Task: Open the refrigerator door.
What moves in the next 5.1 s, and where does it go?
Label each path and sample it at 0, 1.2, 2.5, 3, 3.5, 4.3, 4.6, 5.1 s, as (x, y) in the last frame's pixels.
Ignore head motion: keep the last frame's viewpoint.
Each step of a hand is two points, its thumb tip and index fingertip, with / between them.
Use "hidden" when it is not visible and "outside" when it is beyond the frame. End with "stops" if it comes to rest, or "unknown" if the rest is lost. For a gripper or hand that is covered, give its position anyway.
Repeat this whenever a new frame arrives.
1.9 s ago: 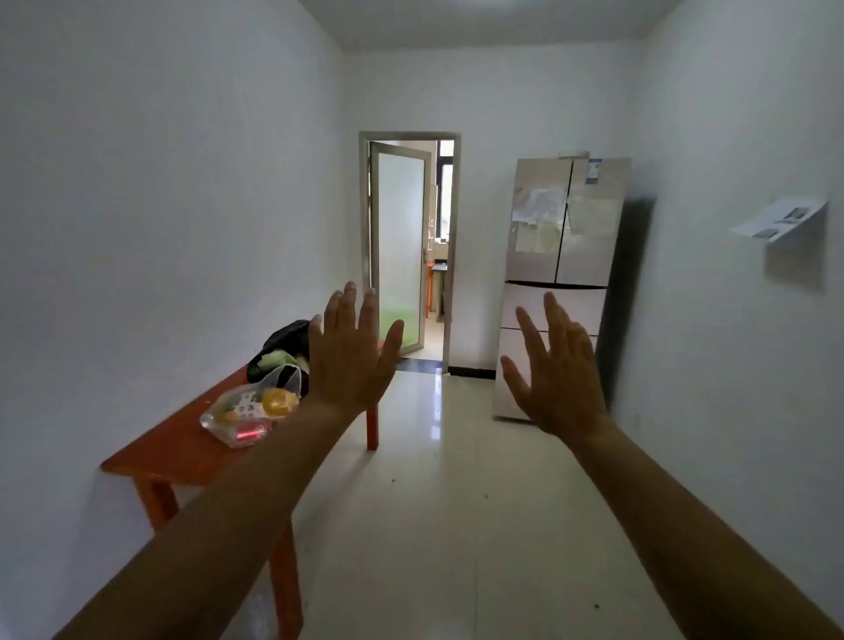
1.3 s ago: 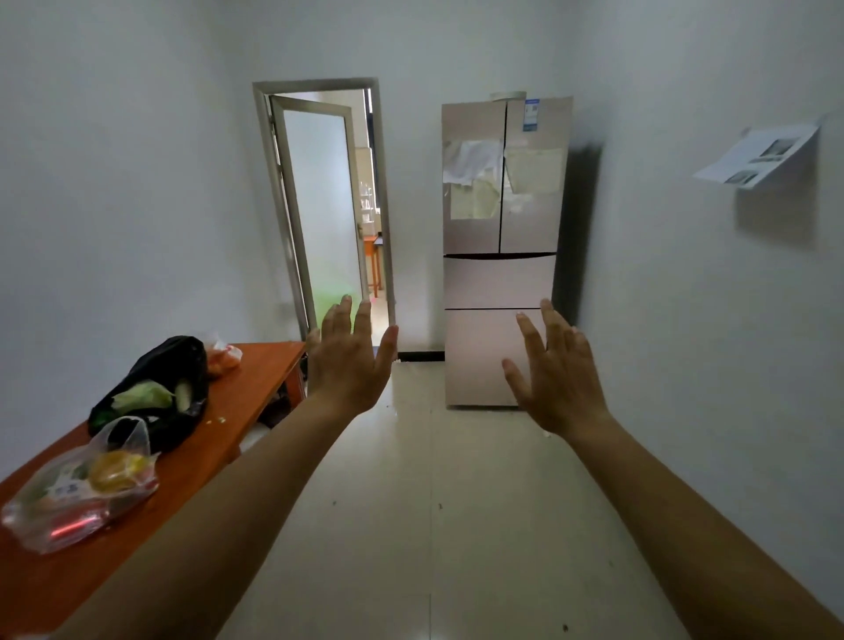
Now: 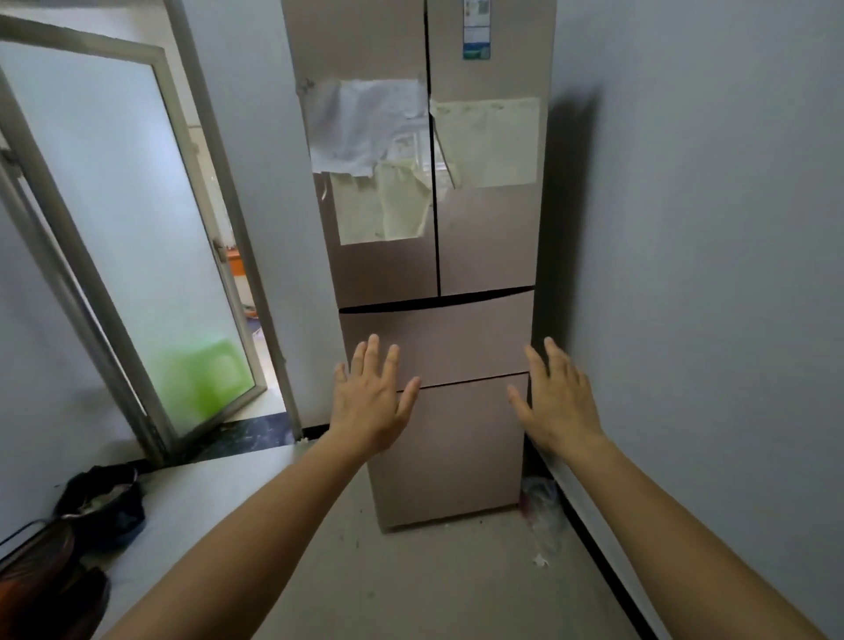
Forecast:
refrigerator door with one paper sheet and blue label: (488, 139) (476, 202) (540, 172) (569, 158) (491, 204) stops
refrigerator door with several torn paper sheets: (372, 148) (372, 148) (372, 148) (372, 148) (372, 148) (390, 174) (380, 190) (375, 193)
left hand: (416, 376)/(393, 341) (421, 310)/(423, 278) (560, 261)/(552, 265) (599, 257)/(593, 259) (525, 263)/(523, 259) (378, 290)/(367, 264) (392, 302)/(376, 297) (369, 275)/(382, 294)
right hand: (512, 384)/(533, 345) (470, 281)/(466, 298) (595, 292)/(593, 297) (604, 291)/(617, 278) (560, 301)/(596, 306) (427, 243)/(431, 255) (426, 243)/(430, 264) (424, 246)/(431, 263)

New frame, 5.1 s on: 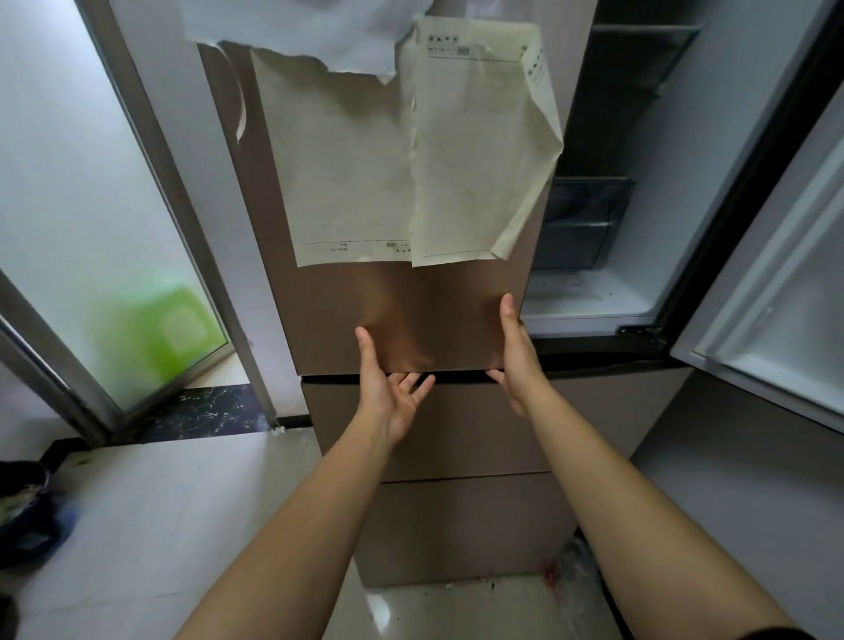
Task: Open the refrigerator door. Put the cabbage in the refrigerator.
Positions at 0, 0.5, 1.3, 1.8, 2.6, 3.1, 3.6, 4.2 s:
refrigerator door with several torn paper sheets: (396, 172) (380, 151) (353, 126) (352, 143) (354, 195) (164, 157) (108, 132) (74, 192)
left hand: (365, 326)/(390, 346) (368, 324)/(392, 357) (398, 320)/(417, 342) (395, 321)/(412, 343) (334, 418)/(358, 428) outside/(88, 446) outside outside
right hand: (507, 288)/(503, 301) (497, 329)/(528, 308) (535, 267)/(544, 231) (512, 232)/(526, 202) (540, 327)/(486, 320) (313, 478)/(304, 418) (205, 521)/(207, 430) (60, 607)/(22, 518)

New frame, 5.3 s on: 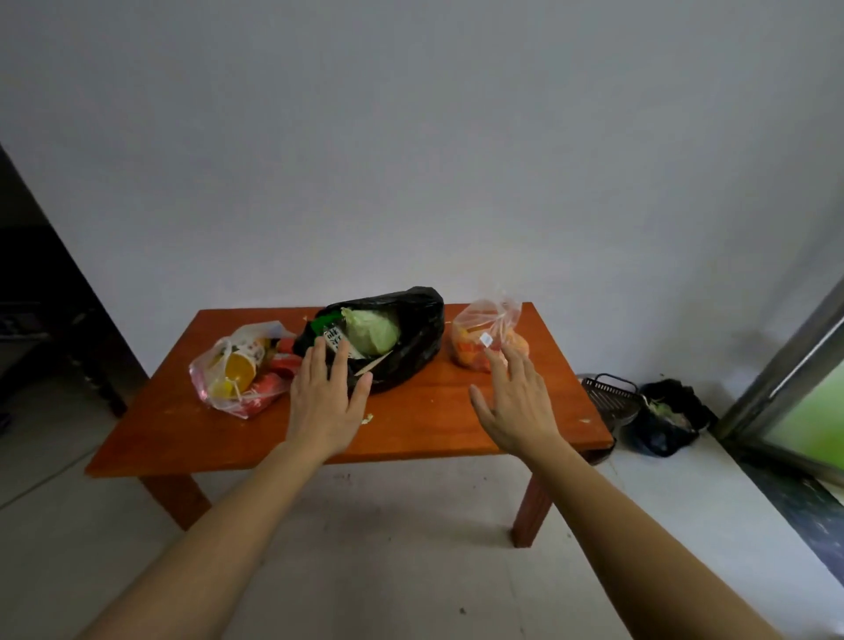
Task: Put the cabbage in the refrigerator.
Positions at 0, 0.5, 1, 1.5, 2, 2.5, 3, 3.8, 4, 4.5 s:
green cabbage: (372, 331) (372, 331) (369, 329) (370, 333) (366, 332) (366, 319) (438, 330) hidden hidden hidden
left hand: (368, 371)/(341, 336) (350, 308)/(345, 316) (361, 307)/(347, 318) (363, 306)/(353, 317) (358, 298)/(355, 313) (355, 283)/(358, 297) (415, 282)/(436, 296) unknown
right hand: (471, 383)/(488, 346) (394, 316)/(400, 314) (377, 312)/(385, 319) (379, 308)/(394, 324) (379, 300)/(383, 323) (382, 300)/(405, 315) (453, 324)/(496, 337) unknown

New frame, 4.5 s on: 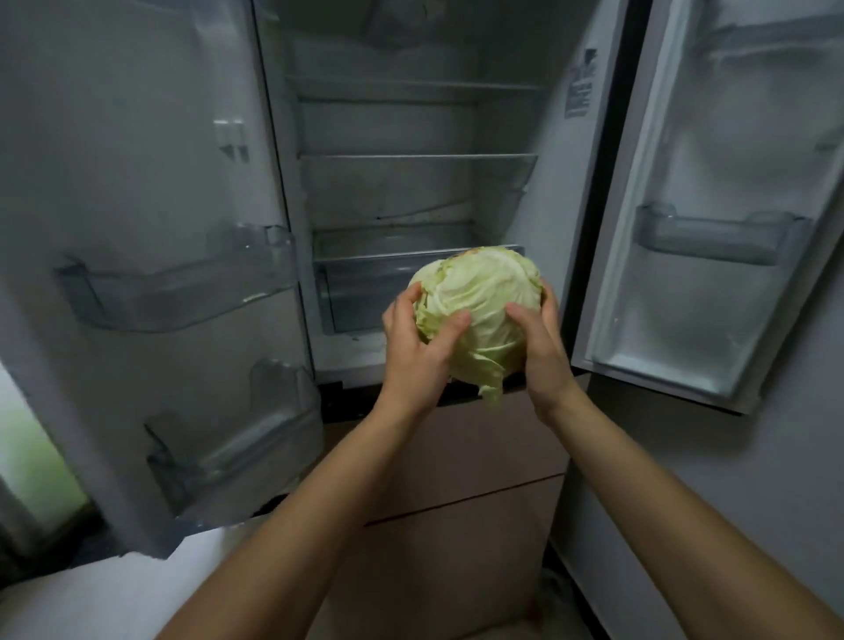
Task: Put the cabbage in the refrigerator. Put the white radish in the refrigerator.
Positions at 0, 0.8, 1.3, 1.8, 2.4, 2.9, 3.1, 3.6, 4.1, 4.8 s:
green cabbage: (479, 313) (454, 205) (446, 200) stops
left hand: (466, 310)/(428, 280) (455, 195)/(431, 190) (438, 183)/(428, 191) (433, 194)/(429, 192) (421, 213)/(413, 228) (400, 265)/(372, 256) (394, 305)/(357, 282) unknown
right hand: (505, 302)/(523, 271) (470, 190)/(480, 187) (453, 193)/(469, 184) (445, 185)/(461, 182) (462, 222)/(467, 228) (431, 249)/(441, 220) (405, 280)/(421, 236) outside unknown

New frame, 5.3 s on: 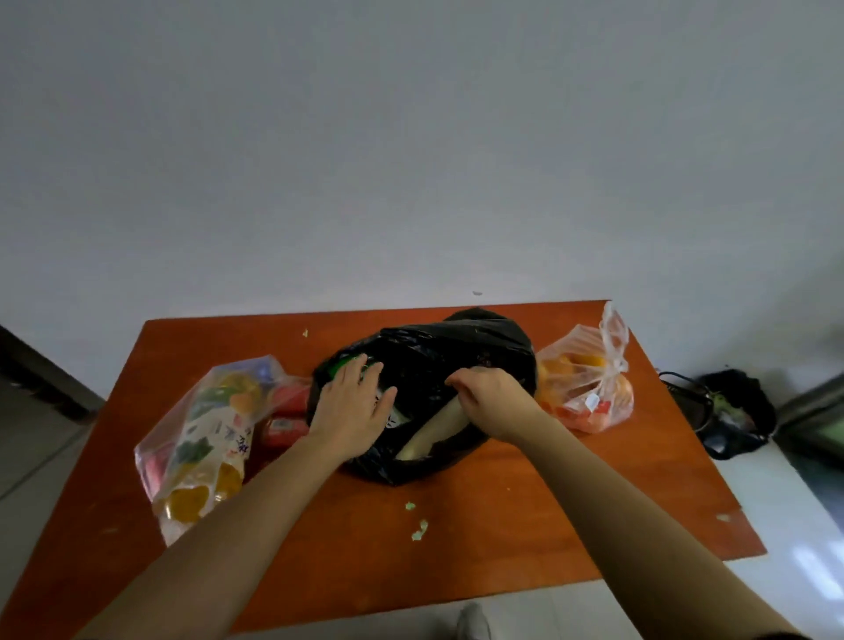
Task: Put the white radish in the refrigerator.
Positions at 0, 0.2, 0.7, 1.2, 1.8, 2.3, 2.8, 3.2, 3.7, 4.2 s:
long white radish: (440, 426) (444, 419) (450, 427) (445, 386) (446, 322) (394, 269) (730, 457) hidden hidden hidden
left hand: (393, 387)/(377, 361) (409, 429)/(402, 422) (439, 473)/(416, 444) (437, 400)/(414, 363) (425, 347)/(384, 324) (377, 214)/(369, 222) (730, 352)/(658, 294) unknown
right hand: (462, 388)/(448, 380) (457, 415)/(447, 398) (473, 428)/(443, 392) (463, 399)/(454, 371) (434, 354)/(460, 340) (399, 331)/(437, 284) outside/(828, 577) unknown

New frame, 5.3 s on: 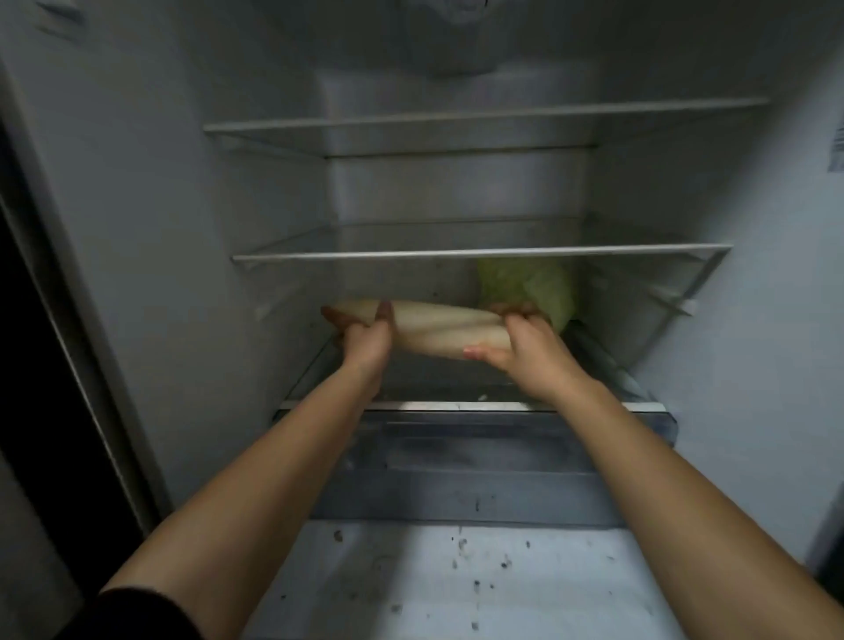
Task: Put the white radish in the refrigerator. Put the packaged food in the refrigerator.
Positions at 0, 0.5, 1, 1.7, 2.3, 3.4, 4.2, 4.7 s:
left hand: (385, 298)/(321, 310) (388, 308)/(349, 301) (384, 313)/(360, 302) (346, 457)/(319, 406) unknown
right hand: (466, 351)/(489, 309) (440, 327)/(459, 313) (463, 323)/(473, 302) (456, 402)/(473, 345) unknown

